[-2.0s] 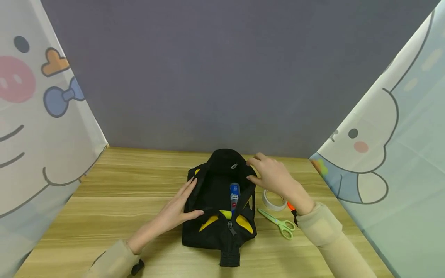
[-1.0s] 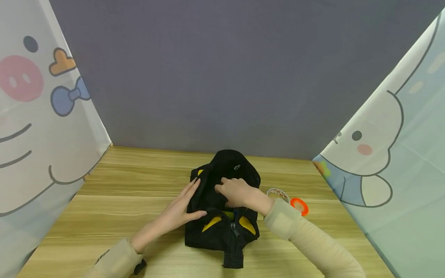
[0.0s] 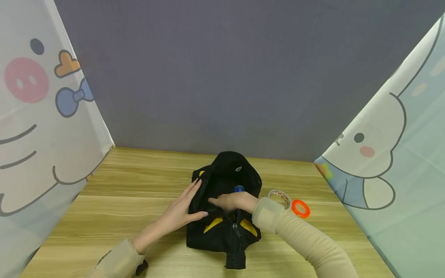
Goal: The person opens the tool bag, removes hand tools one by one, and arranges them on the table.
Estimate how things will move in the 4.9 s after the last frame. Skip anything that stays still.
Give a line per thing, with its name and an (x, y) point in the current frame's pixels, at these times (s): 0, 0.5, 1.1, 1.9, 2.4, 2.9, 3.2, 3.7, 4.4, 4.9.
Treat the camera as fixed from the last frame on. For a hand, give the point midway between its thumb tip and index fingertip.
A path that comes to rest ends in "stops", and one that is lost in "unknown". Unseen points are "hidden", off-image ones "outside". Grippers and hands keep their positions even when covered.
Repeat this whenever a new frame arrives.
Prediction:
yellow glue stick: hidden hidden hidden (221, 192) (223, 187) (227, 179) (228, 176) (239, 170) (266, 168) (287, 180)
right hand: (213, 213) (211, 212) (215, 210) (224, 199) (220, 190) (222, 180) (223, 176) (234, 167) (264, 165) (287, 178)

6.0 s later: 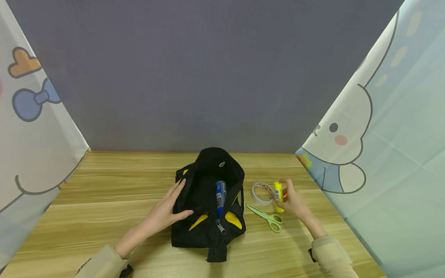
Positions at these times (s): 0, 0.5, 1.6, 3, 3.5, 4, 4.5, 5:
right hand: (282, 195) (283, 198) (286, 202) (247, 165) (220, 168) (209, 185) (212, 193) (213, 201)

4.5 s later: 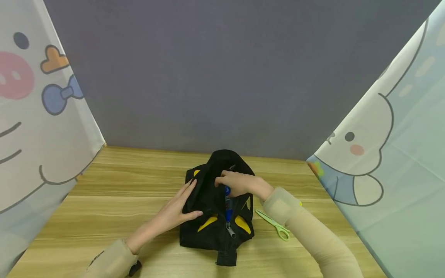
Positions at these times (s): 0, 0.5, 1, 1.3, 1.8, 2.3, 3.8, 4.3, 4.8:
clear glue bottle with blue cap: (229, 203) (229, 203) (228, 209) (228, 209) (221, 201) (217, 198) (216, 197) (217, 193) (221, 187)
right hand: (222, 195) (222, 203) (222, 204) (220, 201) (222, 196) (214, 202) (210, 203) (210, 197) (212, 186)

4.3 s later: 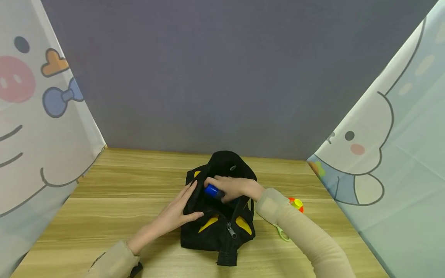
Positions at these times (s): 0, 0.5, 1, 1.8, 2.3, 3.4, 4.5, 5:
clear glue bottle with blue cap: (218, 194) (221, 188) (226, 177) (242, 161) (269, 154) (306, 169) (306, 183) (307, 185)
right hand: (211, 198) (213, 187) (218, 170) (240, 153) (271, 148) (312, 164) (311, 176) (311, 179)

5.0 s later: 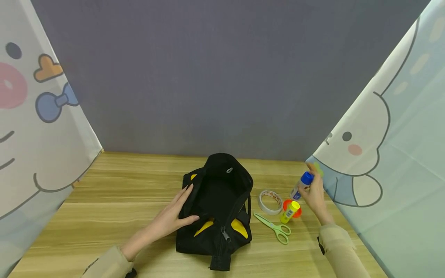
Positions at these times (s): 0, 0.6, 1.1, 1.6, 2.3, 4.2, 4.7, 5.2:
right hand: (309, 181) (313, 170) (295, 157) (260, 163) (213, 187) unknown

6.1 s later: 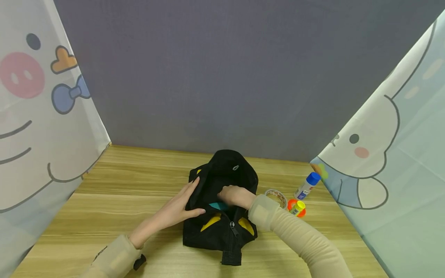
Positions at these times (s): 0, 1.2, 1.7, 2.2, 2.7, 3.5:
teal utility knife: (219, 206) (222, 196) (223, 197) (221, 196) (221, 194) hidden

